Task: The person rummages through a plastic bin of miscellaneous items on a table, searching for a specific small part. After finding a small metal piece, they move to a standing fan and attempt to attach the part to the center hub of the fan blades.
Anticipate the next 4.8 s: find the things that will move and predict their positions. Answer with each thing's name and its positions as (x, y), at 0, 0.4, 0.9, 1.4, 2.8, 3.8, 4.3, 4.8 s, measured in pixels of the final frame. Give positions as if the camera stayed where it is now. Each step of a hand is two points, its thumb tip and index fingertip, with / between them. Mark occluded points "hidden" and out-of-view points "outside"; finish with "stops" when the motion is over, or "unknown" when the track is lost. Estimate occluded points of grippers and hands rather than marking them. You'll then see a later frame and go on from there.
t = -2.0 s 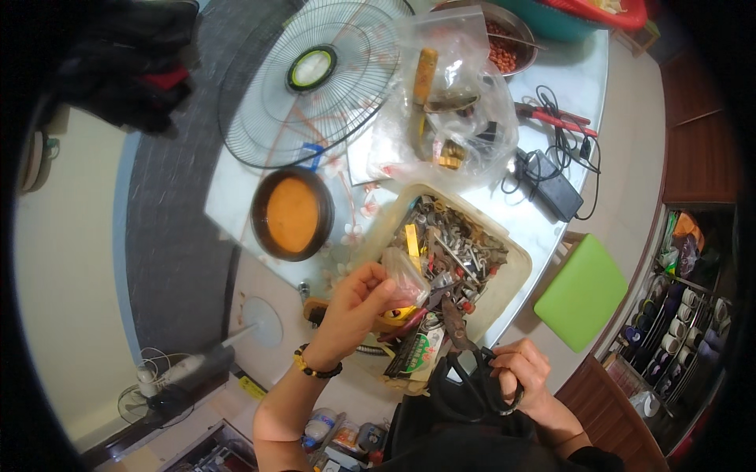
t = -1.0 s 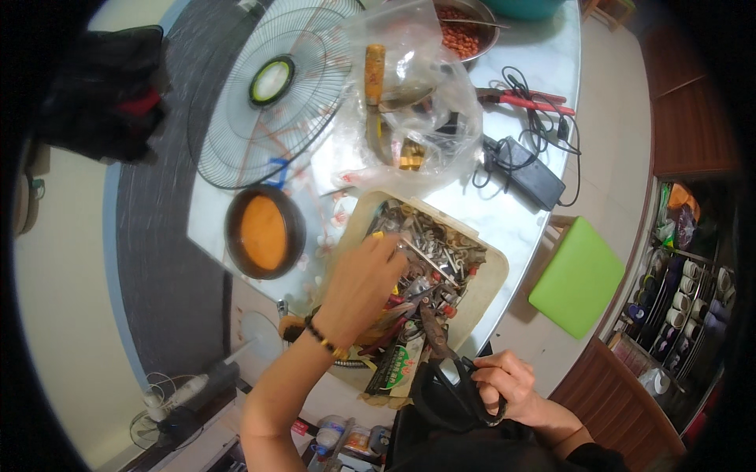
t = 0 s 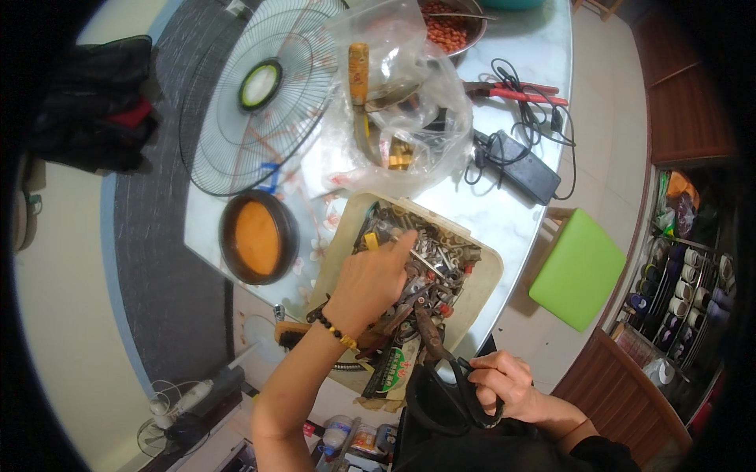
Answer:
large black-handled scissors: (446, 366) (447, 365) (448, 364) (450, 365) (414, 289) (424, 295) (425, 322) (448, 308)
left hand: (404, 266)/(414, 241) (396, 261)/(414, 236) (391, 270)/(406, 252) (253, 341)/(254, 335) (271, 288)/(267, 301) (273, 290)/(264, 302) (271, 287)/(266, 301) (270, 285)/(270, 300)
right hand: (478, 378)/(474, 377) (478, 378)/(476, 377) (479, 378)/(475, 377) (484, 377)/(480, 373) (464, 279)/(451, 281) (473, 301)/(467, 300) (473, 314)/(463, 318) (508, 316)/(500, 315)

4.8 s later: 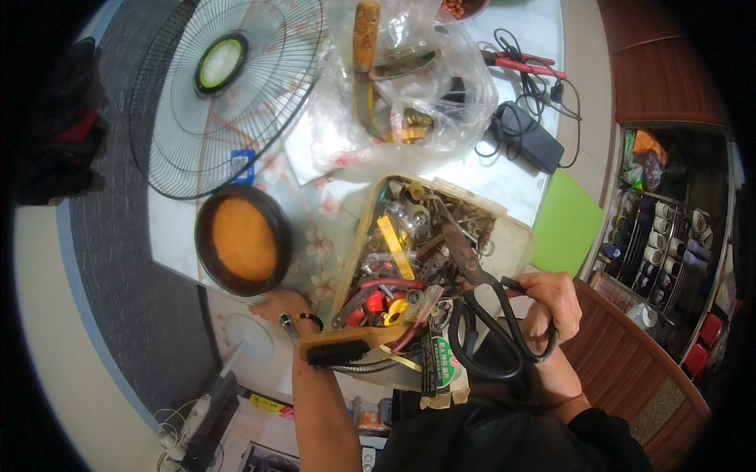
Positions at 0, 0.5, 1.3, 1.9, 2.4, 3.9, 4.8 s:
large black-handled scissors: (482, 287) (476, 319) (502, 329) (481, 344) (476, 339) (485, 309) (521, 306)
right hand: (544, 287)/(534, 287) (525, 309)/(519, 311) (564, 308)/(556, 321) (525, 331)/(522, 332) (508, 366)/(510, 350) (548, 298)/(535, 305) (579, 295)/(573, 305)

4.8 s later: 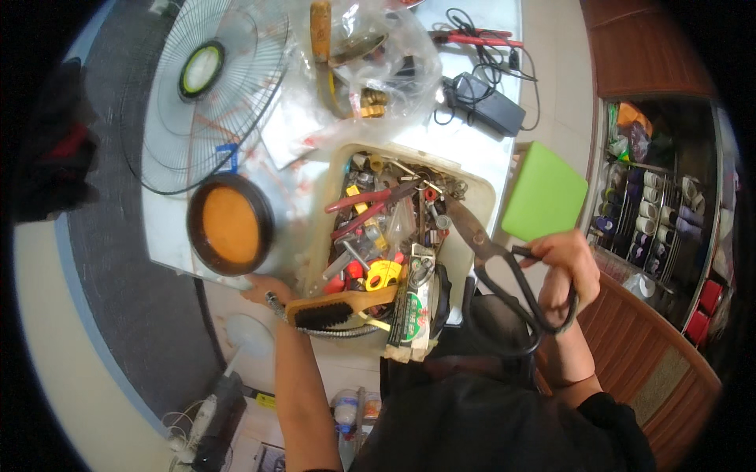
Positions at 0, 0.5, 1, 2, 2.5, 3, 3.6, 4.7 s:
large black-handled scissors: (491, 262) (485, 252) (473, 232) (455, 237) stops
small metal padlock with key: hidden hidden hidden (485, 338) (497, 346) (522, 368) (529, 364) (501, 362)
left hand: (246, 276)/(244, 284) (420, 250)/(428, 238) (393, 228)/(392, 225) (480, 350)/(461, 331) (495, 352)/(476, 330) (522, 361)/(518, 348) (520, 359)/(526, 342) (496, 360)/(484, 362)
right hand: (549, 246)/(544, 256) (521, 237)/(521, 241) (489, 225)/(491, 216) (513, 350)/(513, 335) (527, 346)/(515, 350) (548, 365)/(536, 362) (543, 354)/(526, 351) (510, 359)/(520, 357)

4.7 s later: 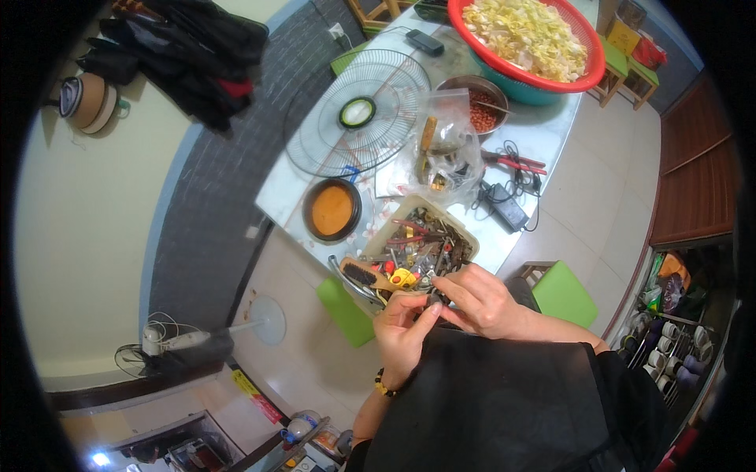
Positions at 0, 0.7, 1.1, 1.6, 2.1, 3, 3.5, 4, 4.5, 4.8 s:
small metal padlock with key: (435, 300) (428, 292) (431, 292) (359, 282) (420, 279) (436, 289) (429, 296) (427, 290) (423, 300) (426, 303)
left hand: (435, 307)/(427, 299) (425, 300)/(419, 286) (425, 298)/(422, 285) (367, 291)/(363, 281) (410, 283)/(411, 273) (429, 295)/(426, 283) (428, 308)/(420, 275) (424, 302)/(410, 264) (416, 304)/(414, 286) (419, 307)/(419, 294)
right hand: (441, 307)/(439, 279) (439, 306)/(436, 287) (441, 302)/(445, 296) (448, 292)/(451, 303) (452, 277)/(443, 292) (446, 291)/(450, 300) (443, 295)/(443, 310) (440, 287)/(440, 299) (435, 307)/(440, 304) (437, 312)/(438, 312)

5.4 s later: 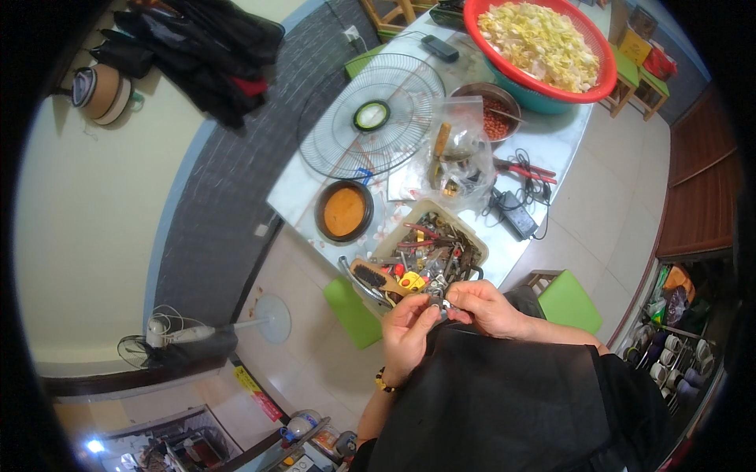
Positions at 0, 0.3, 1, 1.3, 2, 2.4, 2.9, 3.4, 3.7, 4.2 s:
small metal padlock with key: (439, 306) (440, 304) (441, 317) (445, 321) (433, 247) (437, 229) (434, 218) (503, 234) (493, 237) (494, 233)
left hand: (432, 310)/(430, 295) (438, 311)/(433, 291) (451, 324)/(439, 300) (451, 328)/(443, 307) (320, 299)/(313, 296) (329, 258)/(321, 266) (329, 251)/(330, 270) (329, 252)/(326, 269) (320, 258)/(320, 272) (322, 253)/(321, 269)
right hand: (448, 296)/(447, 313) (448, 293)/(450, 312) (450, 308)/(458, 321) (453, 312)/(451, 325) (452, 264)/(448, 275) (453, 239)/(456, 242) (462, 231)/(453, 237) (520, 246)/(514, 253) (506, 244)/(501, 254) (528, 280)/(526, 271)

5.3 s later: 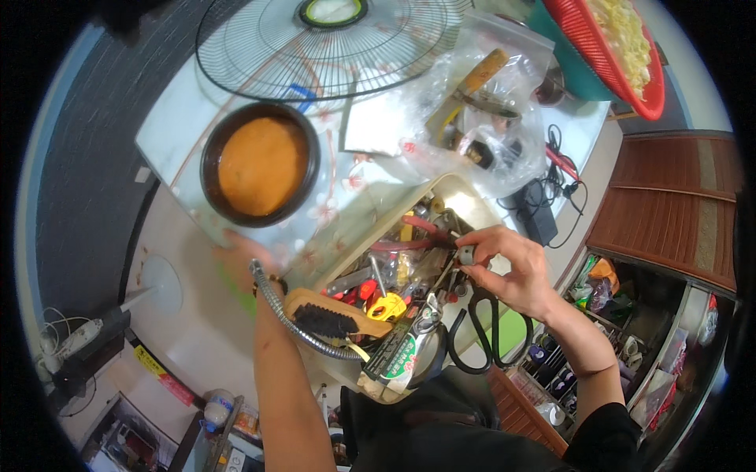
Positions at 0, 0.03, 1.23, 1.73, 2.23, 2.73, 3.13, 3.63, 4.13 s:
red-handled pliers: (421, 237) (421, 237) (461, 271) (486, 274) (484, 279) stops
green and white cardboard package: (400, 353) (400, 353) (400, 353) (400, 353) (400, 353) (421, 338) (482, 294) (474, 224) (485, 198)
right hand: (467, 270)/(472, 250) (467, 268)/(473, 246) (464, 300)/(453, 291) (495, 328)/(484, 304) (428, 413)/(406, 389) (410, 389)/(402, 369) (523, 294)/(517, 287) (503, 198)/(497, 182) (528, 163)/(525, 139)

